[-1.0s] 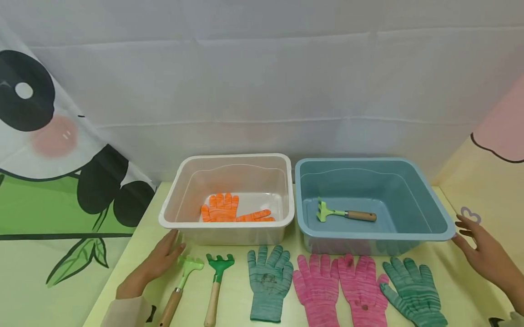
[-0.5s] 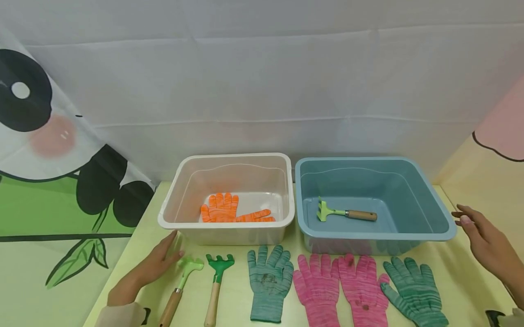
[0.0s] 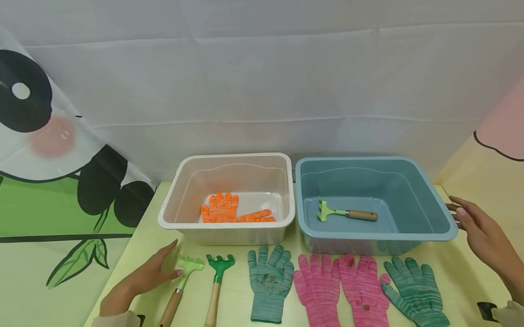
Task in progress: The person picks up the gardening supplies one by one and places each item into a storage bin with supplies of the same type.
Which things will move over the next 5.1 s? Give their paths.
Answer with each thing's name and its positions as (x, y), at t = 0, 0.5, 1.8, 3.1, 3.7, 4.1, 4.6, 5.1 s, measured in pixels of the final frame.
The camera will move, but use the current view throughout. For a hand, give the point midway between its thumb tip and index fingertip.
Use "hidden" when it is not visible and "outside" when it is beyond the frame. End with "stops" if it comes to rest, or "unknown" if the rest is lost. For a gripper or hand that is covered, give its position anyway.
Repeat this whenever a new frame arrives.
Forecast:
light green hand rake with wooden handle: (178, 291) (178, 291) (178, 291) (179, 290) (182, 287) (188, 283) (196, 280) (207, 278)
left hand: (174, 255) (171, 267) (166, 292) (168, 299) (172, 294) (178, 289) (187, 286) (197, 284)
right hand: (443, 201) (435, 199) (427, 198) stops

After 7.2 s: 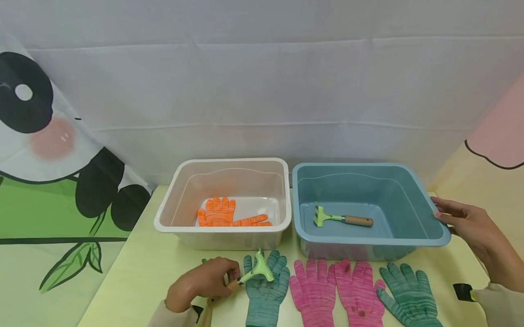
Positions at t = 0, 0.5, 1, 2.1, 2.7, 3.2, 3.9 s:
light green hand rake with wooden handle: (239, 282) (247, 281) (255, 280) (268, 277) (275, 277) (280, 276) (288, 277)
left hand: (227, 287) (233, 286) (242, 284) (252, 282) (259, 281) (265, 279) (273, 280)

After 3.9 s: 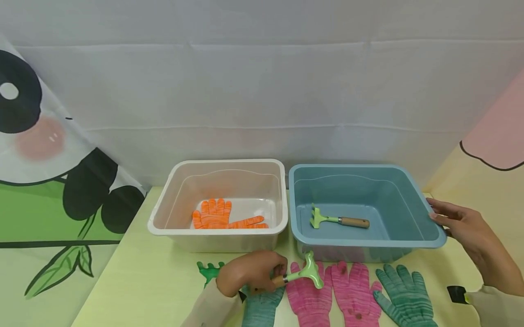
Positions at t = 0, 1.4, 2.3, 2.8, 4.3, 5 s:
light green hand rake with wooden handle: (285, 280) (301, 277) (315, 275) (319, 278) (353, 258) (346, 208)
left hand: (270, 283) (288, 279) (299, 275) (305, 279) (338, 261) (331, 214)

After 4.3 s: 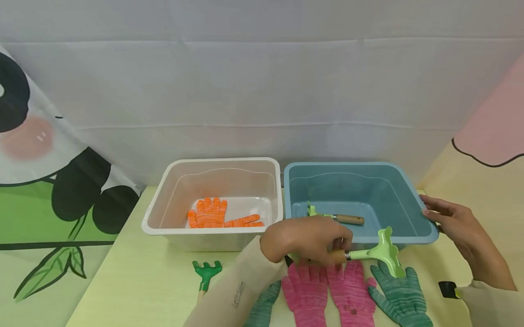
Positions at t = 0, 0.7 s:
light green hand rake with wooden handle: (348, 255) (341, 205)
left hand: (333, 258) (326, 211)

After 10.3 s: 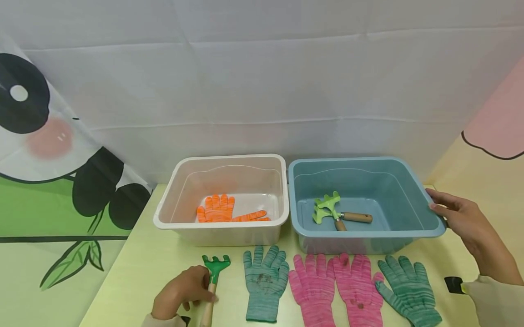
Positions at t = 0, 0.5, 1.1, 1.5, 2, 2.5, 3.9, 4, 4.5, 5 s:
dark green hand rake with pale wooden handle: (211, 290) (209, 290) (208, 289) (209, 286) (213, 284) (218, 282) (232, 278) (234, 277) (245, 274) (261, 274)
left hand: (206, 291) (203, 291) (203, 287) (204, 285) (209, 283) (213, 282) (228, 277) (230, 277) (240, 275) (255, 274)

